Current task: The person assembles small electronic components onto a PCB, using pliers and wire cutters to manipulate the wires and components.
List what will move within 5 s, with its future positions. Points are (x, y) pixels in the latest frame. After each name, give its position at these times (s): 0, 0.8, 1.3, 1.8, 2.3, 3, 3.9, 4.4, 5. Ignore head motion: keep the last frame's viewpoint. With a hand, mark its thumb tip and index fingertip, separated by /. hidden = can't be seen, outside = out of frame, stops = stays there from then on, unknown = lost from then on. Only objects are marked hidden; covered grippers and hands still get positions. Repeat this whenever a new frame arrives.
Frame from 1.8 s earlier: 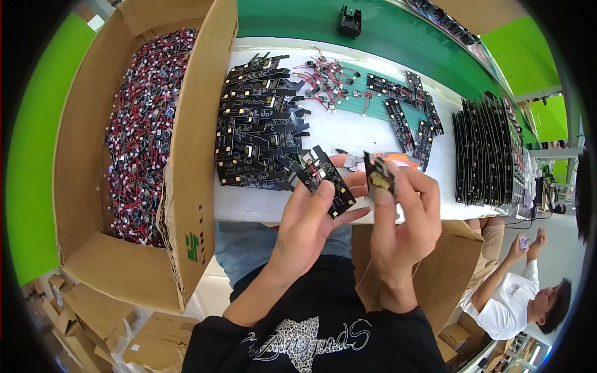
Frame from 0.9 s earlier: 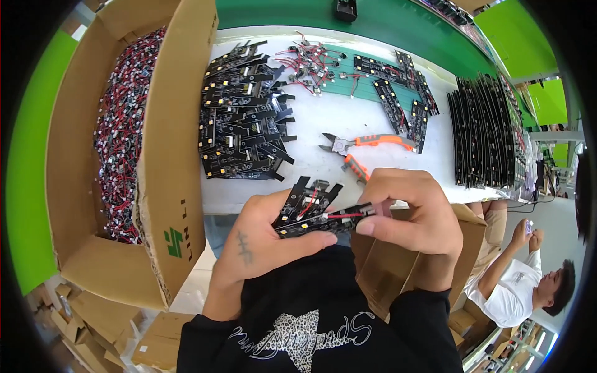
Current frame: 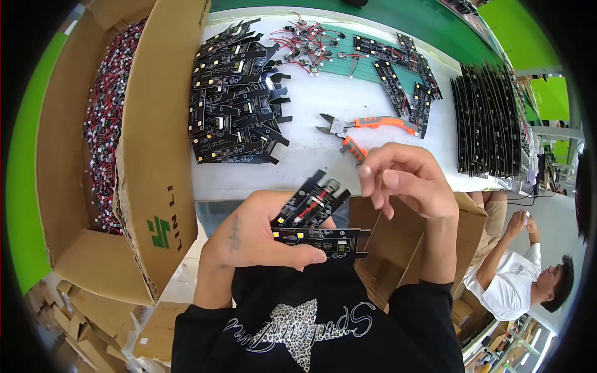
black circuit board: (312, 203) (315, 231) (296, 205) (278, 163) (262, 105) hidden hidden hidden hidden
black circuit board: (319, 242) (318, 259) (306, 230) (293, 173) (297, 117) hidden hidden hidden hidden
black circuit board: (393, 88) (393, 88) (393, 88) (393, 88) (393, 88) (393, 88) (382, 52) (406, 58) (344, 152)
black circuit board: (379, 49) (379, 49) (379, 49) (379, 49) (379, 49) (379, 49) (379, 56) (382, 75) (321, 172)
small component with red wire: (314, 201) (337, 231) (354, 68) hidden hidden hidden hidden hidden hidden
left hand: (321, 263)/(325, 232) (312, 279)/(321, 253) (311, 248)/(317, 222) (311, 190)/(310, 178) (275, 198)/(284, 151) (303, 208)/(314, 175) (324, 201)/(333, 175) (355, 175)/(352, 138) (331, 171)/(328, 164)
right hand: (385, 183)/(364, 178) (349, 222)/(347, 220) (359, 53)/(334, 52) (320, 161)/(293, 110) (295, 65)/(287, 61) (412, 74)/(425, 67) (382, 62)/(384, 40) (403, 84)/(403, 62) (357, 176)/(340, 137)

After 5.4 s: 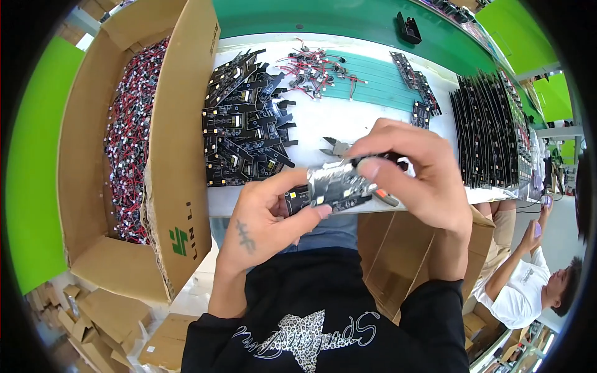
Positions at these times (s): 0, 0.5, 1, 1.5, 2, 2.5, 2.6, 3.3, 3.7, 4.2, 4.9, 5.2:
black circuit board: (347, 182) (316, 194) (308, 215) (312, 228) (300, 218) (301, 220) (300, 222) (286, 220) (291, 216) (287, 197) (229, 65) (229, 65)
black circuit board: (322, 200) (326, 224) (316, 243) (318, 256) (309, 247) (308, 244) (307, 246) (301, 249) (306, 238) (302, 221) hidden hidden
small component with red wire: hidden (340, 189) (331, 216) (334, 231) (368, 197) hidden hidden hidden hidden hidden hidden hidden
small component with red wire: hidden (345, 215) (334, 240) (337, 253) (327, 243) (326, 239) (326, 241) (344, 226) hidden hidden hidden hidden
left hand: (324, 212)/(323, 182) (305, 207)/(305, 216) (295, 226)/(299, 232) (298, 237)/(303, 239) (287, 225)/(288, 241) (291, 228)/(291, 238) (290, 230)/(291, 238) (273, 225)/(281, 241) (282, 226)/(288, 235) (293, 214)/(276, 167) (272, 224)/(271, 180) (286, 222)/(292, 186)
right hand: (365, 169)/(358, 159) (363, 168)/(351, 161) (351, 223)/(360, 216) (350, 235)/(363, 229) (376, 208)/(364, 208) (339, 247)/(347, 245) (339, 248)/(346, 247) (359, 225)/(349, 223) (339, 68)/(337, 62) (322, 196)/(311, 168) (324, 25)/(331, 15) (420, 94)/(434, 90)

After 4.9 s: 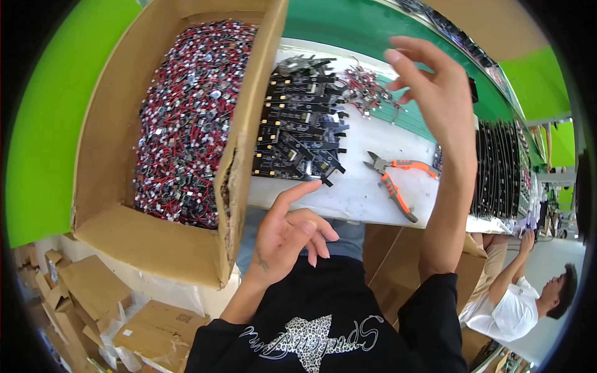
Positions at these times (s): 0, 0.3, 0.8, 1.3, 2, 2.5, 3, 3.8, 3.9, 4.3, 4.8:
black circuit board: (437, 159) (437, 159) (460, 136) (449, 135) (408, 191) (383, 196) (373, 195) (349, 213) (348, 214) (341, 205) (335, 195)
black circuit board: (451, 130) (451, 130) (451, 130) (449, 129) (396, 193) (360, 201) (364, 224) (352, 243) (351, 244) (349, 241) (351, 227)
small component with red wire: hidden hidden hidden hidden hidden hidden hidden (362, 230) (361, 232) (393, 220) hidden
small component with red wire: hidden hidden hidden hidden hidden hidden (367, 233) (357, 252) (355, 253) (353, 251) (353, 235)
left hand: (310, 222)/(312, 181) (322, 222)/(329, 190) (353, 229)/(359, 199) (352, 227)/(357, 199) (382, 217)/(374, 164) (363, 201)/(353, 195) (357, 207)/(350, 212) (336, 208)/(331, 229) (336, 210)/(332, 233) (325, 200)/(324, 226) (325, 194)/(327, 214)
right hand: (393, 56)/(393, 47) (444, 128)/(454, 126) (449, 141)/(458, 134) (440, 141)/(456, 137) (406, 217)/(418, 164) (380, 219)/(385, 180) (378, 210)/(367, 181) (376, 224)/(385, 227) (376, 228)/(382, 230) (406, 215)/(395, 217) (363, 247)/(364, 237)

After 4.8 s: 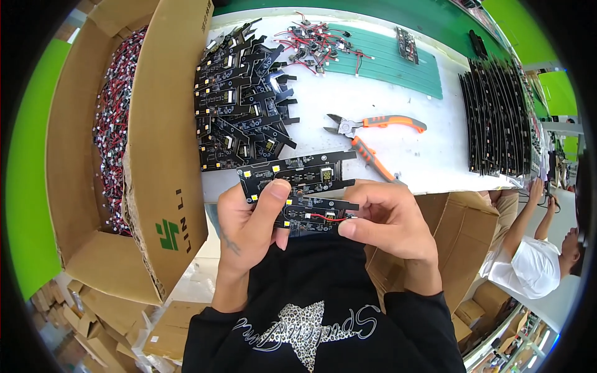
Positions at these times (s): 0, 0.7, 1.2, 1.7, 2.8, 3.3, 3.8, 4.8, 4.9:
black circuit board: (296, 175) (298, 176) (273, 176) (278, 169) hidden hidden hidden hidden hidden
black circuit board: (312, 214) (313, 219) (293, 212) (298, 204) hidden hidden hidden hidden hidden
black circuit board: (407, 46) (407, 46) (407, 46) (407, 46) hidden (409, 43) (314, 192) (284, 204) (284, 199)
small component with red wire: (326, 218) (333, 225) (383, 91) hidden hidden hidden hidden hidden hidden
small component with red wire: hidden hidden hidden hidden hidden hidden (338, 196) (374, 82) hidden
left hand: (280, 177)/(291, 198) (277, 178)/(295, 197) (256, 180)/(272, 200) (271, 178)/(283, 190) (266, 191)/(275, 162) (301, 194)/(314, 173) (306, 182)/(316, 180) (269, 188)/(282, 198) (268, 184)/(279, 195)
right hand: (340, 232)/(341, 219) (350, 235)/(351, 234) (385, 101)/(382, 106) (347, 125)/(336, 90) (351, 2)/outside (403, 55)/(420, 47) (360, 214)/(356, 168) (377, 100)/(371, 93) (363, 45)/(365, 37)

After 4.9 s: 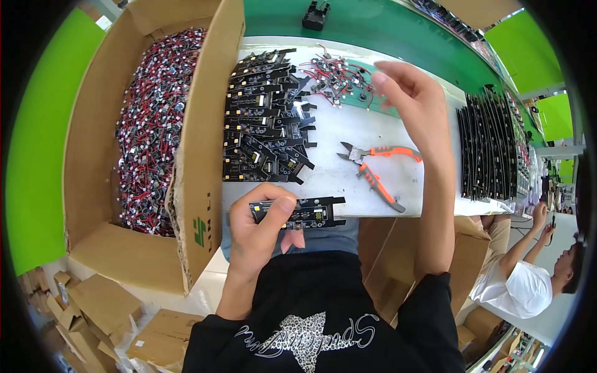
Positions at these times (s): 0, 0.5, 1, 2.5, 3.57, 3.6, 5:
black circuit board: (297, 213) (312, 91) (269, 44) stops
pile of black circuit boards: (267, 118) (267, 118) (271, 123) (275, 130) (279, 157) (278, 156) (426, 278)
left hand: (287, 197)/(295, 208) (273, 194)/(279, 160) (232, 218)/(254, 185) (245, 162)/(259, 139) (253, 180)/(254, 150) (248, 180)/(256, 150) (450, 275)/(434, 259)
right hand: (377, 84)/(379, 75) (315, 94)/(313, 79) (244, 91)/(259, 41) (246, 115)/(257, 75) (277, 169)/(281, 94) (278, 169)/(281, 94) (443, 279)/(432, 269)

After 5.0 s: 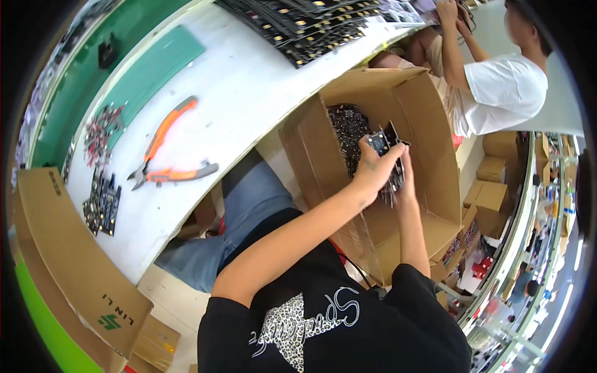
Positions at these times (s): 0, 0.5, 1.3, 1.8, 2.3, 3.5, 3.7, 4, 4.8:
black circuit board: (68, 163) (68, 163) (68, 163) (68, 163) (68, 163) (77, 145) (83, 138) (66, 158) hidden
pile of black circuit boards: (387, 159) (367, 150) hidden hidden hidden hidden hidden hidden hidden
orange-handled wire cutters: (155, 166) (155, 166) (145, 182) stops
small bunch of black circuit boards: (95, 205) (95, 205) (95, 205) (102, 198) (99, 205) (118, 114) (145, 117) (116, 185) (122, 190)
black circuit board: (110, 207) (110, 207) (110, 207) (110, 207) (110, 207) (110, 207) (110, 207) (110, 207) (152, 208)
left hand: (399, 143)/(373, 138) (368, 124)/(373, 124) (140, 260)/(130, 249) (134, 252)/(123, 244) (151, 230)/(136, 223) (77, 150)/(62, 140) (83, 146)/(73, 134) (68, 165)/(53, 161) (153, 229)/(140, 224)
right hand: (405, 148)/(386, 145) (383, 144)/(376, 149) (145, 199)/(116, 189) (116, 209)/(98, 182) (111, 223)/(97, 188) (115, 126)/(116, 113) (147, 135)/(147, 119) (123, 196)/(128, 168) (126, 199)/(117, 174)

